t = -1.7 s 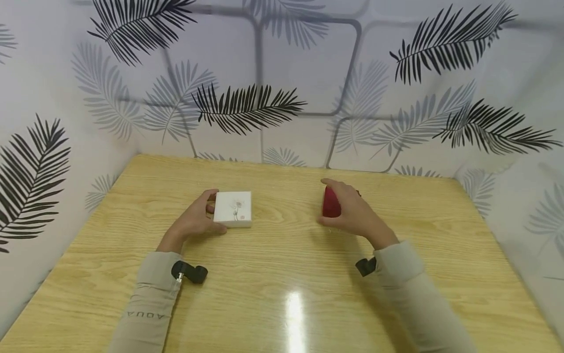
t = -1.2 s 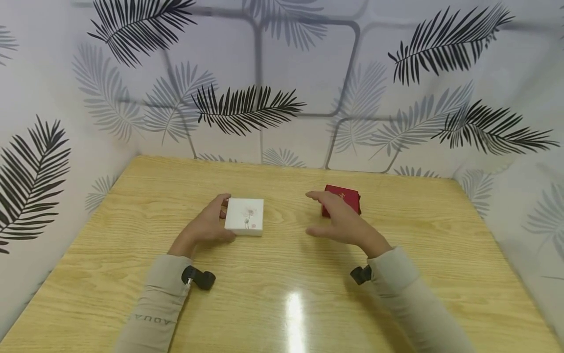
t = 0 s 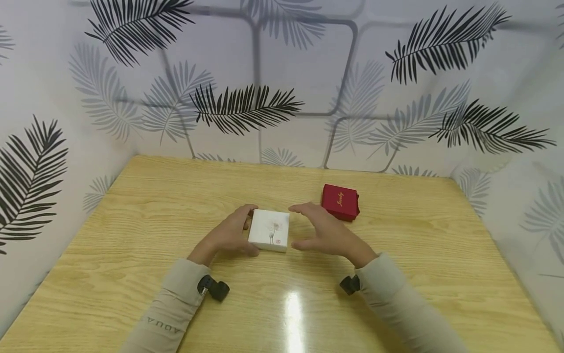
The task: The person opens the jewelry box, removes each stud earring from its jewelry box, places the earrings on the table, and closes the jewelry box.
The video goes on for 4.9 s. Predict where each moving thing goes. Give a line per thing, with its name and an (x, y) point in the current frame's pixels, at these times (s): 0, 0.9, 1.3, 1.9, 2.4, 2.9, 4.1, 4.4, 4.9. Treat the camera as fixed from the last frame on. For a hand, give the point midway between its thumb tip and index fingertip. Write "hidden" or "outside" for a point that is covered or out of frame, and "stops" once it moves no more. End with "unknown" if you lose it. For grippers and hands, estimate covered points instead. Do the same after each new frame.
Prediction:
white jewelry box base with black insert: (268, 247) (278, 254) (281, 256) (286, 253) stops
white box lid with flower print: (269, 228) (280, 234) (284, 236) (288, 237) stops
left hand: (262, 224) (271, 231) (275, 233) (278, 236) (275, 237) (275, 238) (275, 241) stops
right hand: (292, 223) (287, 225) (287, 228) (288, 233) (286, 238) stops

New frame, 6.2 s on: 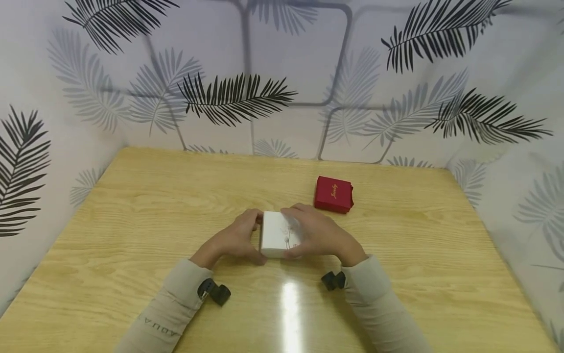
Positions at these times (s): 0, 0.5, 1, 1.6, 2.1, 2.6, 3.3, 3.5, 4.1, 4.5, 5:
white box lid with flower print: (281, 231) (283, 230) (291, 215) (296, 185) (287, 178) (286, 179) (283, 184) stops
right hand: (284, 228) (284, 227) (292, 213) (297, 185) (289, 177) (289, 178) (286, 182) (285, 183) (285, 186) (284, 181) (287, 185)

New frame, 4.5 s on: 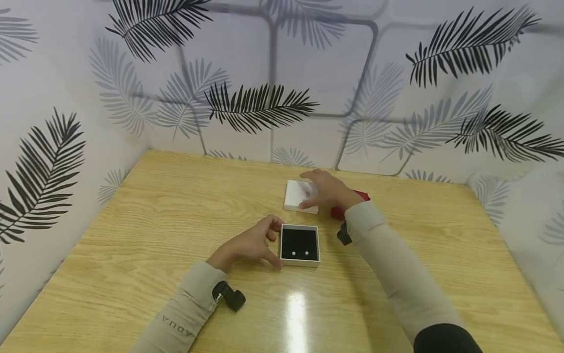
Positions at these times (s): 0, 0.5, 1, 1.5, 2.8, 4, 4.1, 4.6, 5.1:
small pearl stud earring: (307, 253) (307, 253) (307, 253) (307, 253) (307, 253) (311, 243) (312, 240) (320, 231) (322, 228)
right hand: (300, 190) (304, 194) (308, 211) (306, 226) (306, 247) (311, 239) (312, 237) (318, 228) (322, 227)

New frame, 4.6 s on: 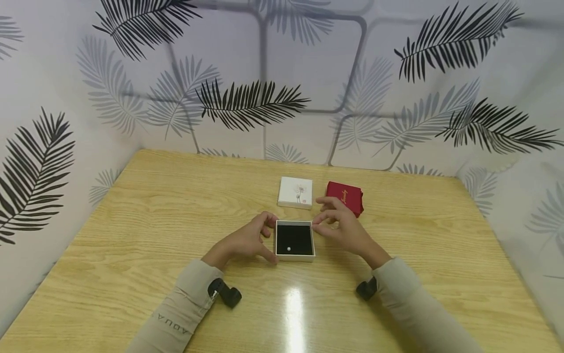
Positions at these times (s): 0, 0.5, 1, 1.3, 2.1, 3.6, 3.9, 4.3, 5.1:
small pearl stud earring: (314, 226) (316, 223) (316, 222) (317, 222) (317, 222) hidden hidden hidden (340, 227)
right hand: (312, 223) (316, 222) (316, 220) (316, 220) (317, 220) (310, 221) (302, 231) (297, 238) (291, 243)

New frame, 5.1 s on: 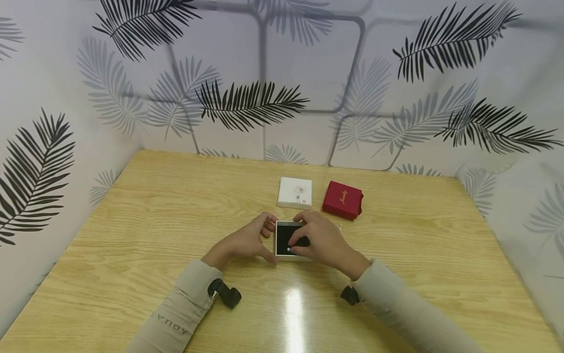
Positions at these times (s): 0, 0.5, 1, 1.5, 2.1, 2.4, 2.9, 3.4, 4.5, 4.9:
small pearl stud earring: (289, 249) (288, 249) (288, 248) (289, 247) (293, 242) (301, 233) (317, 225) (321, 227) stops
right hand: (291, 243) (290, 243) (289, 244) (290, 243) (294, 238) (301, 230) (317, 222) (321, 224) (321, 220) (322, 215)

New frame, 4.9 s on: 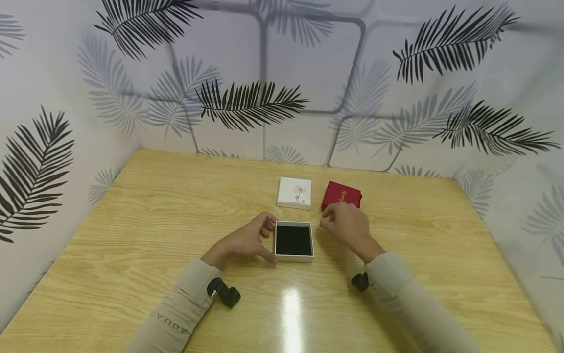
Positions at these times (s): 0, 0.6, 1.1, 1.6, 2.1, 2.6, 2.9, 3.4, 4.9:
right hand: (321, 216) (313, 202) (302, 197) (293, 195) (288, 192) stops

